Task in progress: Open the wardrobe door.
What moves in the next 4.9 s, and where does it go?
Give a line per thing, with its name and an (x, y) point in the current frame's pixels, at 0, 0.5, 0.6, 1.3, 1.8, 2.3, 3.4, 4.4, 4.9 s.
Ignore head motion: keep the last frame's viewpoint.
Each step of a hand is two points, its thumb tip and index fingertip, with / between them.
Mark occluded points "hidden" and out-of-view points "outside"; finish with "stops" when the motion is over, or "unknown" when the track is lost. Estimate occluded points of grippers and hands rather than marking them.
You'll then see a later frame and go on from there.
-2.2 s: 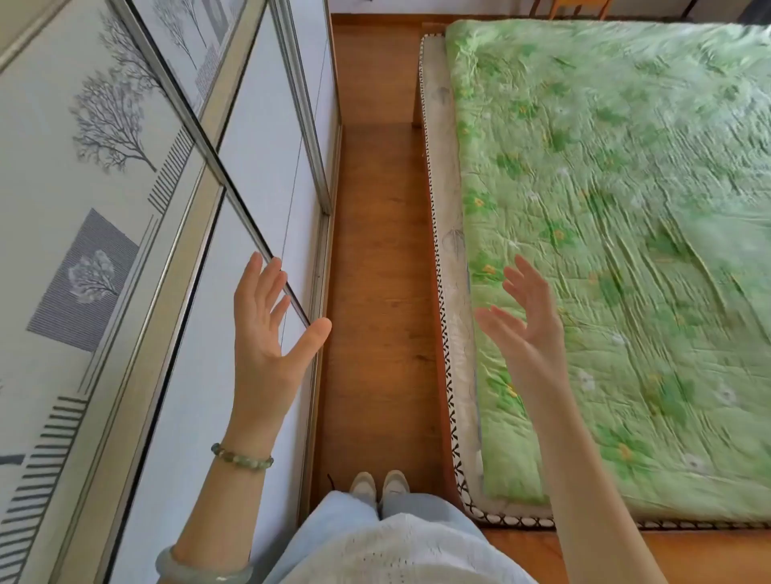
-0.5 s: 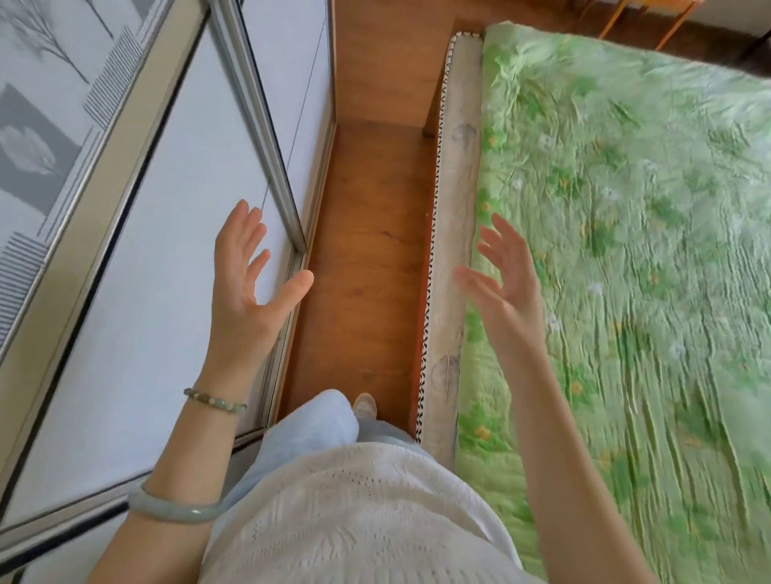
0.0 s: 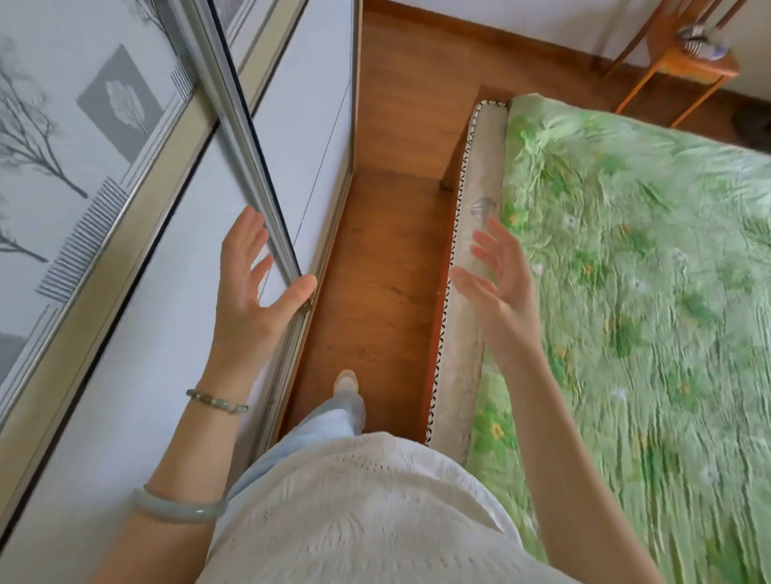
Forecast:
sliding wardrobe door with tree pattern: (54, 259) (54, 259) (54, 259) (54, 259) (54, 259) outside outside outside hidden
left hand: (312, 279)/(259, 210) (285, 168)/(228, 118) (274, 164)/(212, 116) (279, 147)/(191, 156) (267, 163)/(162, 170) (160, 194)/(55, 157) (45, 374)/outside (56, 514)/outside outside
right hand: (453, 266)/(484, 218) (384, 147)/(400, 105) (366, 136)/(376, 96) (329, 96)/(297, 52) (302, 105)/(257, 61) (212, 163)/(133, 72) (176, 188)/(76, 164) outside outside

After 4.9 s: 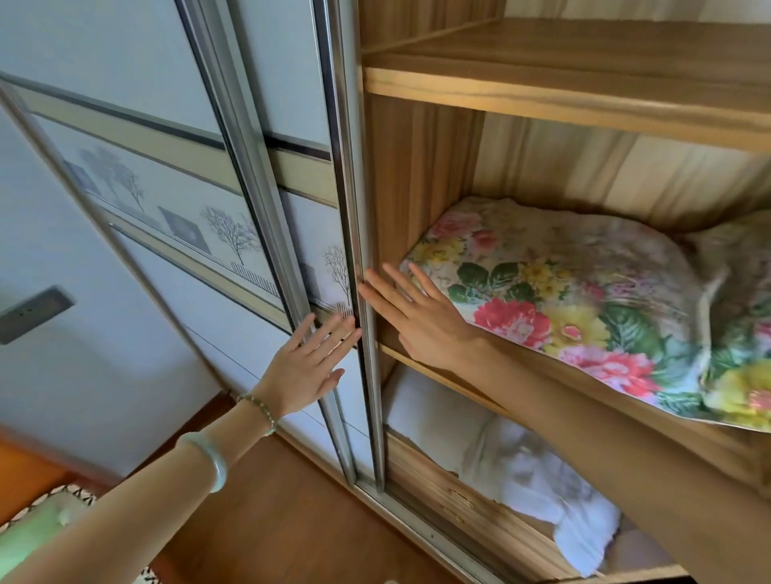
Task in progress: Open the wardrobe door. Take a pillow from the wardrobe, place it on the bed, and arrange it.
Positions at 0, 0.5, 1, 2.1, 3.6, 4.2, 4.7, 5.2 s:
sliding wardrobe door with tree pattern: (313, 241) (296, 228) (308, 240) (308, 240) (308, 240) (308, 240) hidden hidden
floral pillow: (614, 307) (614, 307) (614, 307) (589, 302) (562, 463) (542, 453) (537, 454) (557, 484)
left hand: (344, 365)/(356, 326) (324, 346)/(325, 306) (367, 344)/(367, 301) (475, 300)/(503, 282) (367, 499)/(409, 490) (577, 426)/(599, 371) (645, 389)/(638, 332) (655, 380)/(645, 375)
right hand: (402, 329)/(367, 282) (375, 306)/(334, 269) (425, 308)/(394, 263) (643, 397)/(633, 352) outside outside outside outside

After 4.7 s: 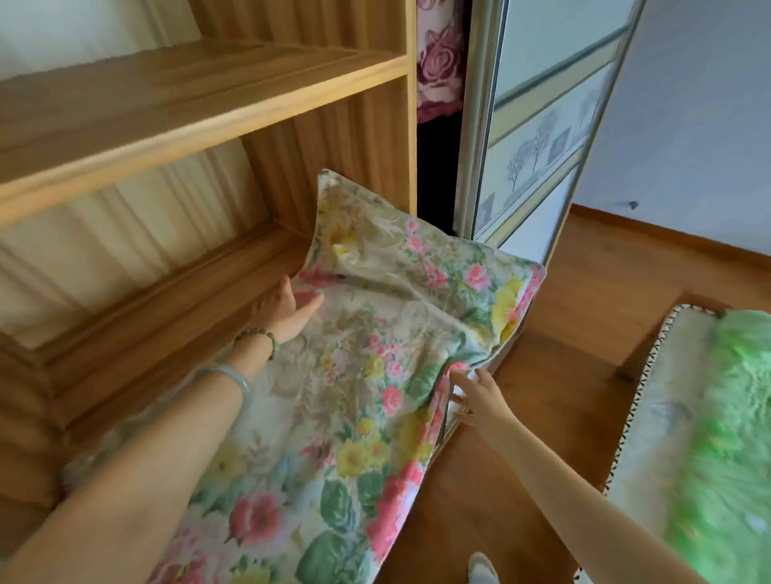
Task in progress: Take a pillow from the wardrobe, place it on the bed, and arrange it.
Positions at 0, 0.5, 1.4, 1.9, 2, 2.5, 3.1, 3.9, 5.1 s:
floral pillow: (337, 391) (355, 385) (671, 388) outside outside hidden hidden hidden hidden
left hand: (322, 294)/(282, 276) (320, 284)/(312, 290) (562, 324)/(569, 307) outside outside outside unknown
right hand: (448, 372)/(454, 376) (441, 362)/(457, 355) outside outside outside unknown

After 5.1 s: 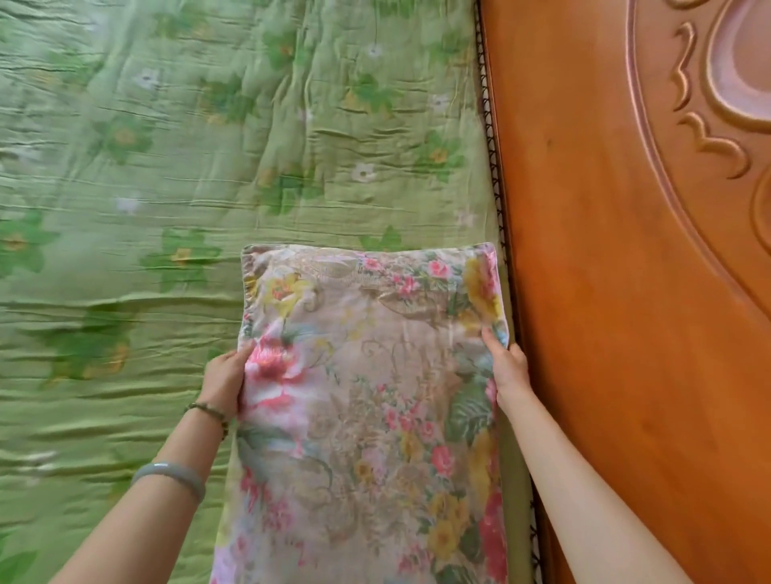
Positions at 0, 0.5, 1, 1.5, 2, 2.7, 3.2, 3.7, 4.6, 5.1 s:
floral pillow: (371, 427) (369, 404) (371, 405) (365, 434) (363, 470) (356, 481) (358, 525) (363, 494) (365, 486) (369, 447)
left hand: (253, 336)/(258, 351) (331, 285)/(308, 247) (352, 303)/(334, 266) (349, 405)/(336, 364) (349, 565)/(333, 502) outside outside outside (290, 454)/(268, 409) (249, 411)/(237, 375)
right hand: (482, 327)/(499, 340) (403, 283)/(420, 245) (391, 297)/(404, 263) (375, 384)/(391, 347) (370, 524)/(390, 466) outside outside outside (384, 447)/(401, 401) (451, 396)/(461, 361)

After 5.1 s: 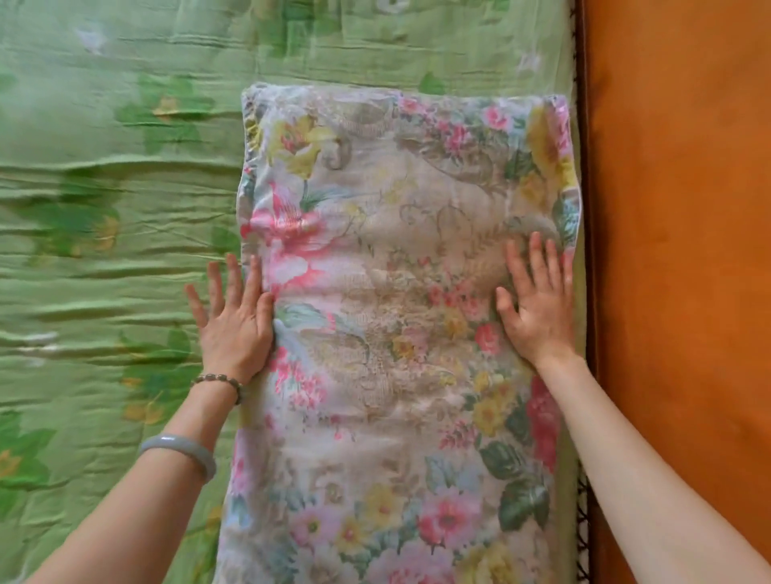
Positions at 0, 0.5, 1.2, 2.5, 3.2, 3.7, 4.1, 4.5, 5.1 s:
floral pillow: (404, 337) (403, 330) (403, 328) (405, 312) (393, 332) (396, 351) (390, 362) (391, 358) (396, 355)
left hand: (264, 295)/(247, 257) (354, 212)/(341, 168) (375, 149)/(369, 108) (252, 100)/(217, 84) (235, 211)/(247, 244) (203, 310)/(216, 333) (238, 396)/(250, 428) (218, 432)/(227, 448) (222, 549)/(240, 556)
right hand: (503, 281)/(517, 242) (417, 214)/(419, 169) (412, 148)/(406, 109) (544, 101)/(547, 86) (559, 219)/(550, 240) (570, 319)/(559, 338) (551, 385)/(537, 394) (547, 421)/(540, 443) (547, 545)/(537, 559)

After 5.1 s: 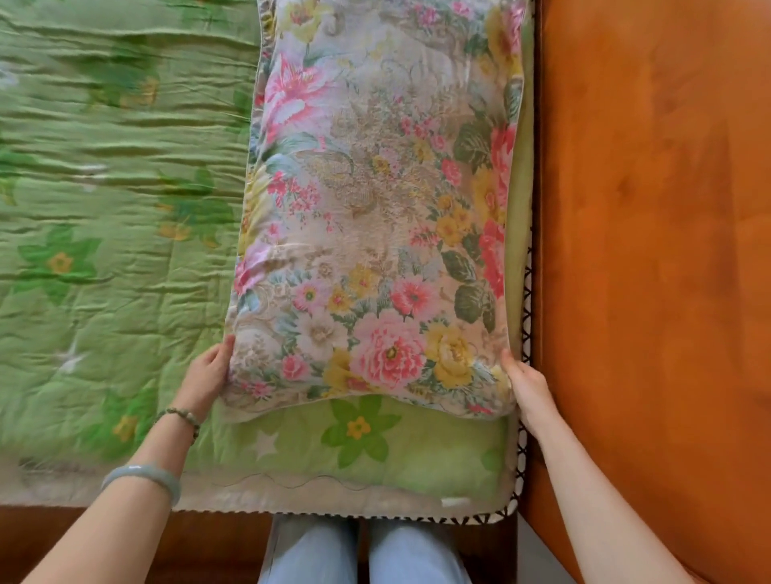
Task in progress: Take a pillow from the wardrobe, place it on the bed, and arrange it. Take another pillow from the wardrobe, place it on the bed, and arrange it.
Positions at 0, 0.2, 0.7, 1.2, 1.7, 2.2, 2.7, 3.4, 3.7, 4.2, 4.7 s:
floral pillow: (379, 193) (378, 194) (380, 204) (379, 209) (372, 210) (379, 207) (307, 311) (307, 311) hidden hidden hidden
left hand: (236, 335)/(248, 357) (260, 395)/(262, 397) (253, 424)/(239, 426) (301, 416)/(300, 421) (358, 330)/(350, 298) (291, 369)/(263, 318) (22, 434)/outside unknown
right hand: (496, 350)/(489, 371) (477, 424)/(479, 405) (489, 427)/(521, 403) (418, 428)/(427, 425) (367, 329)/(376, 291) (460, 344)/(468, 307) (225, 326)/(256, 57) unknown

